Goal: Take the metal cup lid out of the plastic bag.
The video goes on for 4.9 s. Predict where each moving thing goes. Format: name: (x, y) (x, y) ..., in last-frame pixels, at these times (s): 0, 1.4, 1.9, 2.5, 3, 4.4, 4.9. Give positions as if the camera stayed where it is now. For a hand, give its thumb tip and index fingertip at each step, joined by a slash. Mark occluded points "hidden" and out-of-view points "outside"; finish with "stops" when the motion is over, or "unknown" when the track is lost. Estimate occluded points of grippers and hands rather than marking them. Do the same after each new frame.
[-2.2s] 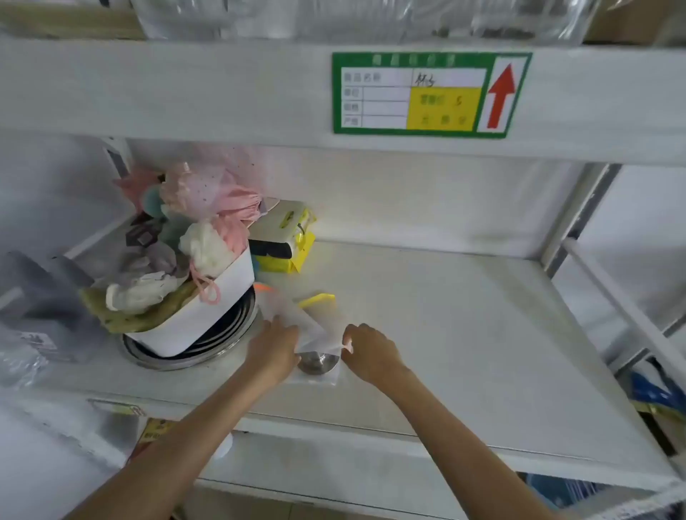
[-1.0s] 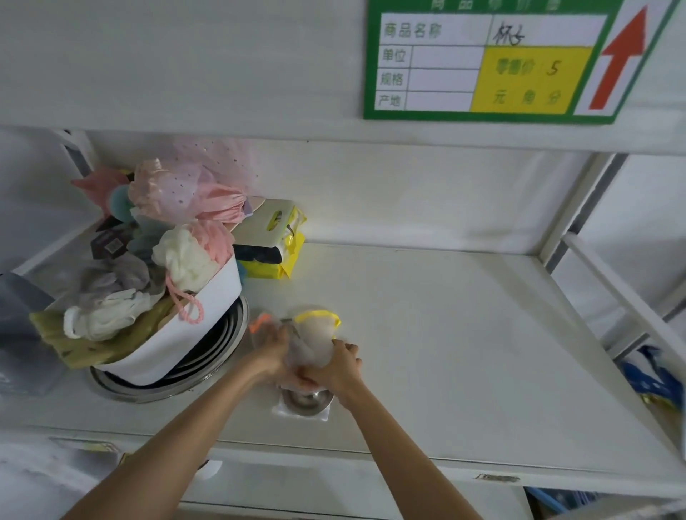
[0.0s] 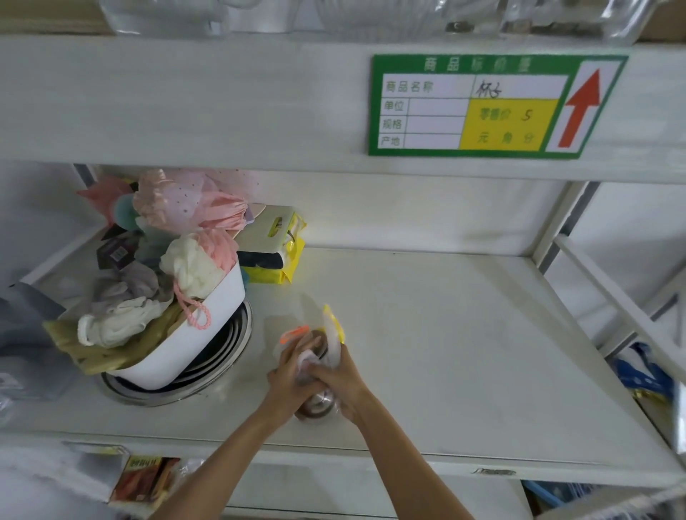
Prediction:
small round metal lid: (316, 343) (361, 346) (358, 343) (349, 351) (361, 357) (362, 321) (362, 321)
small round metal lid: (316, 401) (357, 456) (366, 439) (356, 441) (359, 455) (343, 436) (345, 439)
mesh bag with yellow trim: (332, 348) (385, 359) (379, 351) (371, 400) (371, 412) (346, 381) (342, 388)
mesh bag with orange trim: (302, 359) (341, 368) (335, 363) (338, 377) (338, 388) (318, 372) (309, 379)
left hand: (328, 379)/(316, 335) (378, 388)/(363, 394) (355, 369)/(353, 366) (356, 373)/(341, 368) (352, 390)/(351, 391) (326, 377)/(323, 381) (314, 387)/(317, 385)
right hand: (298, 369)/(305, 332) (366, 375)/(367, 363) (359, 365)/(384, 328) (373, 343)/(363, 336) (384, 347)/(379, 341) (369, 420)/(357, 388) (356, 453)/(338, 452)

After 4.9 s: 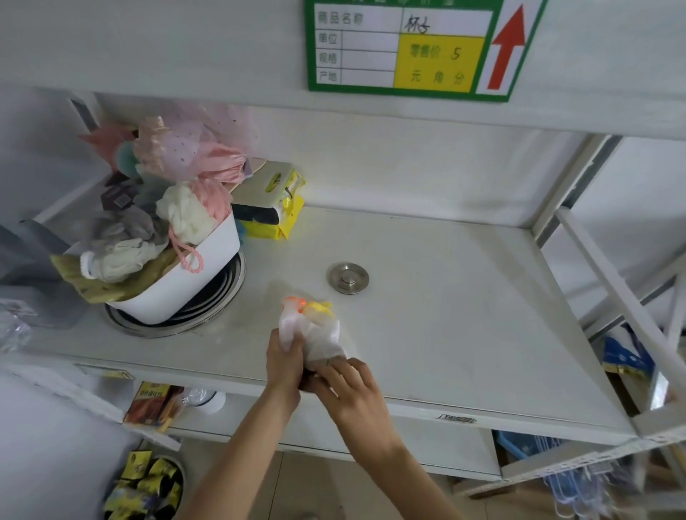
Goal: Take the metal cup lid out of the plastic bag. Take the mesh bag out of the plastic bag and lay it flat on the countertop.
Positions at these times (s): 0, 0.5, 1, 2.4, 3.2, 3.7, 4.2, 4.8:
small round metal lid: (319, 377) (353, 326) (347, 307) stops
mesh bag with yellow trim: (324, 336) (299, 335) (309, 346) (301, 345) (299, 365) (302, 367) (303, 360) (312, 351)
mesh bag with orange trim: (294, 326) (263, 325) (271, 333) (272, 334) (272, 337) (274, 336) (277, 332) (282, 338)
left hand: (298, 333)/(301, 331) (265, 329)/(265, 326) (278, 334)/(277, 332) (276, 336)/(279, 342) (280, 344)/(285, 339) (277, 341)/(281, 340) (277, 338)/(279, 328) (271, 353)/(275, 352)
right hand: (329, 390)/(311, 387) (361, 374)/(350, 352) (353, 322)/(342, 307) (301, 345)/(306, 343) (299, 355)/(286, 348) (319, 350)/(309, 356) (318, 345)/(315, 347) (342, 340)/(337, 334)

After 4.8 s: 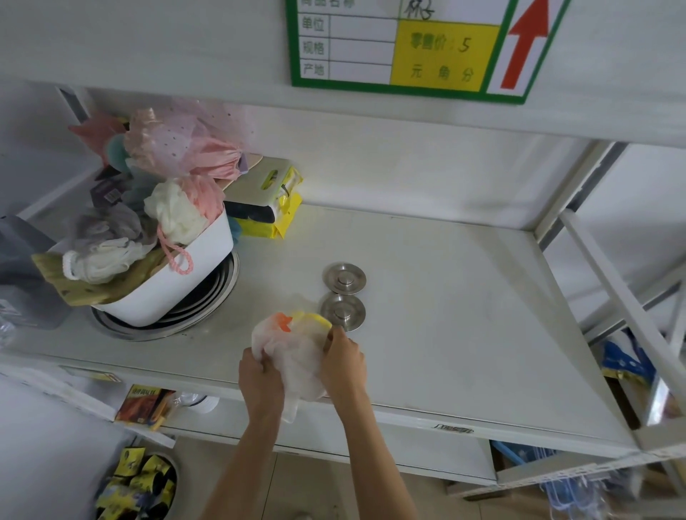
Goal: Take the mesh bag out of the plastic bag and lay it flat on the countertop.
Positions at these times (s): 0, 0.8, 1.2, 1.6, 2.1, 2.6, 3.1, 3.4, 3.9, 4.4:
mesh bag with pink trim: hidden hidden hidden hidden (331, 385) (391, 291) (401, 290) (429, 298) stops
mesh bag with yellow trim: (305, 356) (308, 352) (294, 351) (308, 358) (317, 360) (314, 344) (324, 352) (331, 355) (329, 364) (360, 368)
mesh bag with yellow trim: hidden hidden hidden hidden hidden (294, 345) (303, 348) (310, 350) (313, 356) (326, 346)
mesh bag with orange trim: (274, 342) (266, 328) (248, 326) (264, 325) (291, 323) (273, 305) (286, 307) (294, 307) (300, 315) (302, 321)
left hand: (262, 358)/(268, 357) (261, 340)/(267, 338) (244, 332)/(252, 330) (258, 333)/(268, 327) (285, 331)/(294, 327) (265, 310)/(275, 313) (280, 311)/(291, 313) (290, 307)/(299, 302) (292, 318)/(302, 314) (293, 319)/(302, 320)
right hand: (336, 346)/(331, 339) (357, 348)/(352, 338) (359, 351)/(360, 320) (357, 326)/(353, 326) (322, 351)/(330, 344) (412, 296)/(412, 298) (402, 301)/(421, 290) (374, 308)/(378, 298) (334, 370)/(334, 335) (404, 356)/(386, 353)

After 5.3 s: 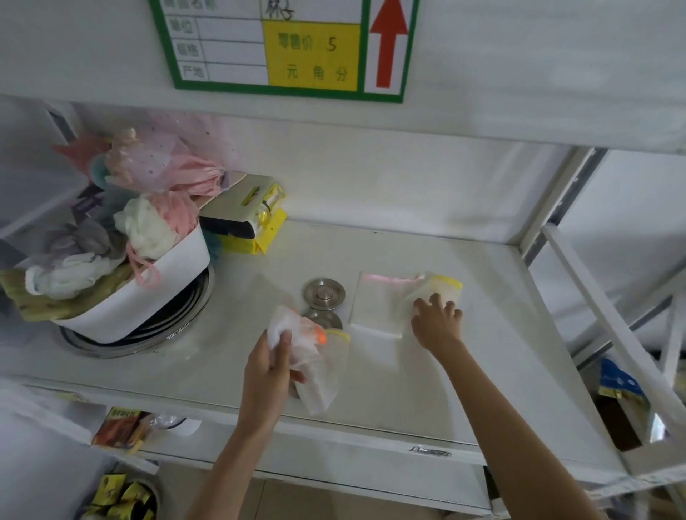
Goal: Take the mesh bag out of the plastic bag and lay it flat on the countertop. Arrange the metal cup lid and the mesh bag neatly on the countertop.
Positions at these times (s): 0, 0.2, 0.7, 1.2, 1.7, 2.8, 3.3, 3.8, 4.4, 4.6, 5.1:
mesh bag with yellow trim: (431, 303) (438, 305) (448, 308) (453, 312) stops
mesh bag with yellow trim: (323, 370) (322, 368) (321, 371) (327, 379) (375, 407) (383, 374) stops
mesh bag with orange trim: (294, 336) (293, 335) (295, 335) (302, 335) (291, 348) (343, 370) (395, 399) (476, 403) stops
left hand: (286, 330)/(297, 342) (285, 328)/(296, 341) (291, 325)/(298, 337) (298, 327)/(312, 327) (288, 337)/(289, 363) (346, 360)/(352, 360) (371, 397)/(374, 387) (381, 397)/(387, 398) (372, 390)/(376, 391) (367, 388)/(367, 384) (344, 394)/(361, 372)
right hand: (420, 315)/(420, 304) (432, 324)/(436, 313) (435, 325)/(427, 311) (323, 348)/(330, 325) (402, 373)/(386, 373) (346, 385)/(348, 346) (448, 380)/(428, 376) (480, 357)/(468, 348) (461, 408)/(457, 380) (460, 410)/(458, 381) (454, 408)/(457, 377)

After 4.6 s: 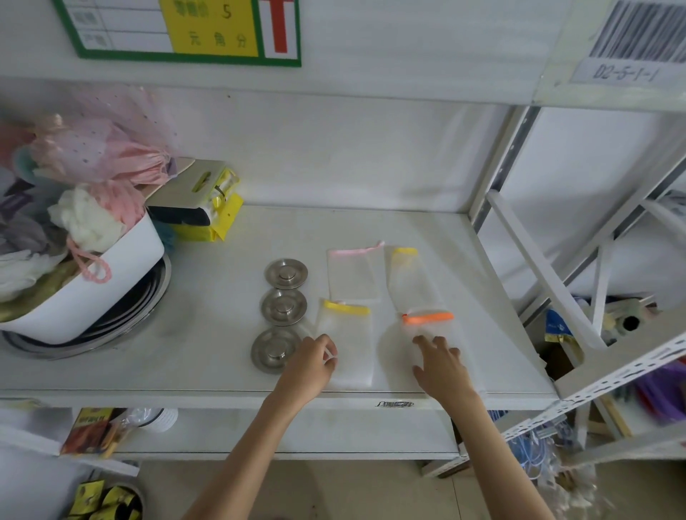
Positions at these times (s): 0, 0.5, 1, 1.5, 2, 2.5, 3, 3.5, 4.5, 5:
mesh bag with yellow trim: (413, 280) (413, 280) (413, 280) (413, 280) (416, 279) (440, 293) (404, 280) (396, 276) stops
mesh bag with orange trim: (434, 353) (436, 354) (422, 358) (401, 352) (406, 358) (406, 358) (406, 358) (408, 358) (413, 352) (413, 352)
left hand: (333, 355)/(333, 352) (312, 363)/(326, 341) (354, 359)/(357, 329) (353, 350)/(346, 325) (352, 303)/(348, 286) (351, 303)/(344, 285) (353, 303)/(354, 287) (346, 345)/(347, 317) (350, 295)/(350, 285) (337, 299)/(343, 289)
right hand: (419, 364)/(416, 339) (414, 363)/(416, 336) (396, 353)/(398, 329) (381, 335)/(385, 315) (408, 294)/(414, 292) (401, 298)/(423, 289) (381, 288)/(385, 277) (387, 361)/(391, 336) (397, 300)/(398, 289) (384, 298)/(382, 285)

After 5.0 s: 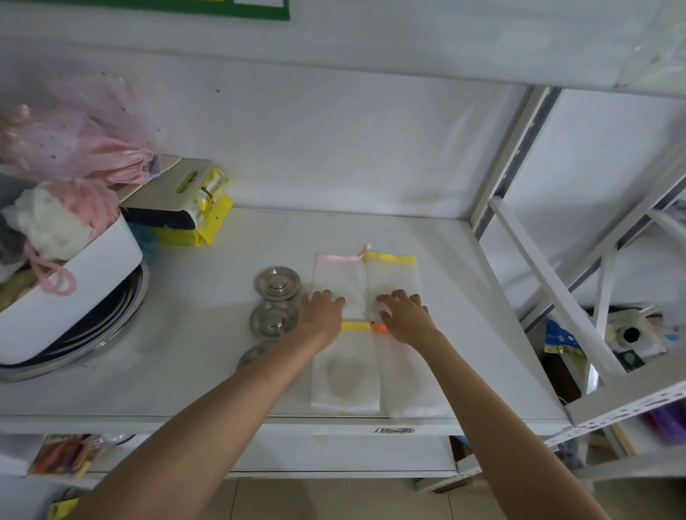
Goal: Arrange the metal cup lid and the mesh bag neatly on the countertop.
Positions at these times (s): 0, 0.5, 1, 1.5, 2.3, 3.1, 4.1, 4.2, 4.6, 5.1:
small round metal lid: (278, 283) (278, 283) (278, 283) (278, 283) (278, 283) (280, 268) stops
left hand: (331, 312)/(338, 300) (346, 372)/(347, 340) (338, 364)/(340, 333) (309, 362)/(308, 340) (246, 315)/(261, 288) (273, 295)/(284, 273) (255, 349)/(267, 311) (260, 348)/(279, 312) (255, 344)/(270, 315) (256, 345)/(261, 330)
right hand: (382, 311)/(380, 296) (394, 376)/(394, 348) (391, 369)/(392, 342) (385, 362)/(388, 348) (276, 343)/(267, 313) (277, 338)/(275, 307) (262, 393)/(269, 353) (263, 402)/(267, 358) (260, 394)/(262, 353) (292, 385)/(296, 372)

